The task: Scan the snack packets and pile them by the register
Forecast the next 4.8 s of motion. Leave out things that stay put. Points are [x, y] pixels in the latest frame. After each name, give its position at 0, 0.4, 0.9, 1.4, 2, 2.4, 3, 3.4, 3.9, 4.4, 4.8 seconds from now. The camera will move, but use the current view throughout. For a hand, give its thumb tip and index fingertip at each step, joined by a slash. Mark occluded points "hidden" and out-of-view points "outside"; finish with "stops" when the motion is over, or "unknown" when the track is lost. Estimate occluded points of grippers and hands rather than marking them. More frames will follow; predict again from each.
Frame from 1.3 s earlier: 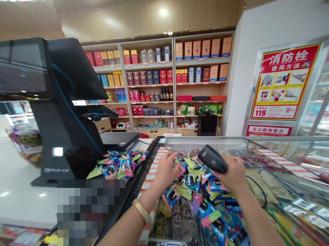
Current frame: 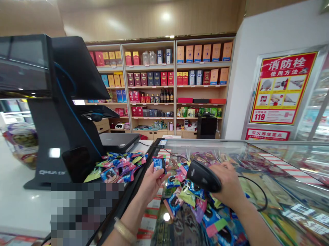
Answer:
black handheld barcode scanner: [204, 176] [194, 187] [192, 188] [205, 174] [218, 161] [216, 163] [212, 167] [211, 168] [208, 170] [200, 179] [198, 180]
blue and pink snack packet: [159, 165] [162, 169] [164, 170] [165, 169] hidden hidden hidden hidden hidden hidden hidden
blue and pink snack packet: hidden hidden hidden hidden hidden hidden hidden hidden [149, 164] [165, 169] [168, 170]
left hand: [165, 169]/[162, 162] [162, 165]/[165, 165] [160, 165]/[169, 167] [162, 166]/[167, 163] [205, 172]/[204, 157] [179, 175]/[179, 159] [120, 179]/[114, 167] [121, 180]/[118, 176] [150, 161]/[152, 162] [173, 173]/[169, 166] [173, 175]/[172, 170]
right hand: [210, 181]/[207, 180] [200, 190]/[197, 188] [199, 192]/[197, 190] [212, 180]/[208, 175] [222, 168]/[221, 163] [219, 170]/[219, 164] [217, 173]/[215, 168] [217, 174]/[214, 169] [213, 175]/[211, 171] [208, 184]/[204, 180] [205, 185]/[202, 183]

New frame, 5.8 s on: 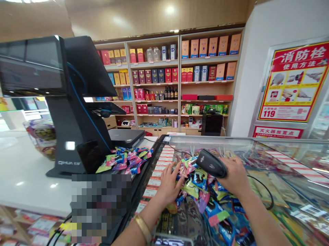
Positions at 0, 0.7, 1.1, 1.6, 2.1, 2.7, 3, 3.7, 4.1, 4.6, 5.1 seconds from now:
black handheld barcode scanner: [211, 163] [210, 166] [209, 167] [205, 171] [198, 178] [209, 166] [213, 163] [211, 163] [210, 165] [208, 167] [203, 173]
blue and pink snack packet: hidden [121, 158] [126, 148] [170, 159] [172, 163] [174, 161] hidden hidden hidden hidden hidden
blue and pink snack packet: hidden hidden hidden hidden hidden hidden hidden hidden hidden [146, 148] [166, 157]
left hand: [182, 178]/[181, 163] [116, 165]/[122, 153] [129, 152]/[127, 143] [167, 157]/[173, 157] [168, 160]/[175, 160] [177, 165]/[175, 155] [187, 181]/[187, 163] [142, 155]/[137, 146] [138, 156]/[134, 151] [142, 149]/[148, 148] [172, 162]/[167, 153]
right hand: [217, 169]/[214, 166] [216, 172]/[211, 167] [216, 172]/[211, 166] [212, 176]/[208, 173] [205, 183]/[203, 181] [216, 173]/[211, 167] [218, 169]/[214, 163] [217, 170]/[214, 166] [217, 171]/[213, 166] [215, 172]/[211, 169] [210, 178]/[207, 176]

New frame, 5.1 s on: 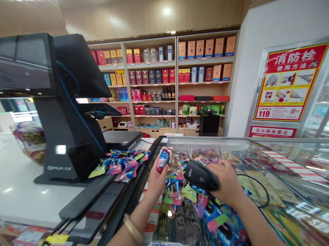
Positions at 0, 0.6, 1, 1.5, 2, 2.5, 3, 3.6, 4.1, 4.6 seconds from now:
black handheld barcode scanner: [201, 176] [199, 178] [209, 168] [211, 166] [208, 169] [206, 173] [203, 174] [198, 176] [204, 170] [209, 165]
blue and pink snack packet: [163, 159] [165, 164] [176, 172] hidden hidden hidden hidden hidden hidden hidden
blue and green snack packet: [99, 171] [99, 171] [99, 171] [99, 171] [100, 167] [101, 164] [139, 158] [173, 167] [176, 165] hidden
left hand: [169, 164]/[164, 155] [169, 167]/[166, 156] [178, 174]/[175, 159] [173, 172]/[170, 156] [107, 174]/[108, 161] [102, 167]/[107, 159] [138, 158]/[140, 151] [174, 170]/[174, 158] [175, 173]/[177, 159] [179, 175]/[174, 156]
right hand: [208, 181]/[205, 179] [204, 184]/[205, 183] [215, 175]/[210, 169] [216, 171]/[213, 166] [215, 175]/[209, 168] [214, 177]/[207, 171] [210, 179]/[205, 175] [203, 182]/[202, 179] [210, 176]/[208, 173] [215, 172]/[213, 167]

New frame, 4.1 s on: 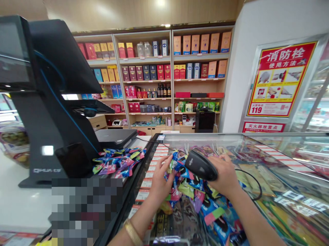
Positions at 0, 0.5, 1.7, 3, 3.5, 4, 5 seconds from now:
black handheld barcode scanner: [201, 166] [206, 161] [205, 166] [197, 172] [193, 176] [197, 171] [215, 156]
left hand: [172, 170]/[173, 156] [176, 172]/[171, 153] [113, 167]/[107, 156] [154, 157]/[157, 151] unknown
right hand: [207, 172]/[204, 169] [211, 167]/[209, 163] [211, 172]/[205, 165] [203, 176]/[200, 172] [198, 180]/[198, 179] [204, 175]/[201, 173] [217, 162]/[217, 157]

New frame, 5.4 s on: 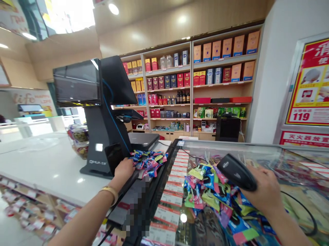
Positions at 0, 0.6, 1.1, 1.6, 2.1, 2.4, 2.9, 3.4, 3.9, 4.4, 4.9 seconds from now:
black handheld barcode scanner: [236, 172] [232, 173] [232, 174] [223, 184] [221, 190] [222, 189] [228, 179] [225, 181] [227, 181] [225, 182] [220, 184]
blue and pink snack packet: hidden [133, 160] [137, 156] [186, 170] [185, 179] [185, 179] [182, 193] [181, 191] [181, 191] [181, 191] hidden
blue and pink snack packet: hidden hidden hidden hidden hidden hidden hidden hidden [148, 159] [180, 162] [184, 165]
left hand: [133, 167]/[133, 166] [129, 159]/[129, 162] [130, 153]/[132, 155] [180, 159]/[180, 163] [181, 166]/[181, 169] [181, 165]/[180, 169] [180, 170]/[181, 167] [160, 168]/[157, 161] [159, 162]/[156, 156] [184, 168]/[176, 163] [188, 171]/[181, 166]
right hand: [241, 178]/[240, 174] [239, 180]/[235, 174] [238, 181]/[234, 173] [230, 190]/[227, 187] [230, 196]/[226, 194] [229, 193]/[225, 191] [238, 186]/[230, 181] [234, 186]/[228, 182] [234, 187]/[228, 182] [230, 187]/[229, 186] [225, 190]/[224, 188]

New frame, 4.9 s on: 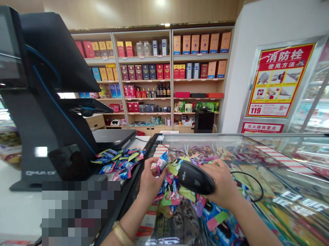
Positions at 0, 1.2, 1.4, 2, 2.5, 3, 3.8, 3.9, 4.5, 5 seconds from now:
black handheld barcode scanner: [196, 178] [207, 169] [209, 168] [206, 170] [207, 169] [198, 184] [192, 188] [193, 187] [203, 174] [201, 175]
blue and pink snack packet: [161, 163] [168, 170] hidden hidden hidden hidden hidden hidden hidden hidden
blue and pink snack packet: hidden hidden hidden hidden [144, 161] [158, 167] [159, 169] [159, 169] [160, 172] hidden
left hand: [165, 169]/[158, 164] [168, 169]/[170, 159] [149, 170]/[150, 157] [128, 174]/[130, 168] [137, 158]/[138, 156] [152, 161]/[158, 154] [157, 160]/[159, 150] [156, 160]/[158, 150] [152, 168]/[151, 161] [141, 167]/[137, 159]
right hand: [200, 183]/[199, 181] [213, 174]/[207, 168] [213, 172]/[209, 166] [212, 174]/[207, 169] [212, 176]/[207, 169] [198, 187]/[198, 181] [199, 189]/[198, 189] [199, 188]/[197, 187] [209, 179]/[204, 176] [208, 178]/[203, 175]

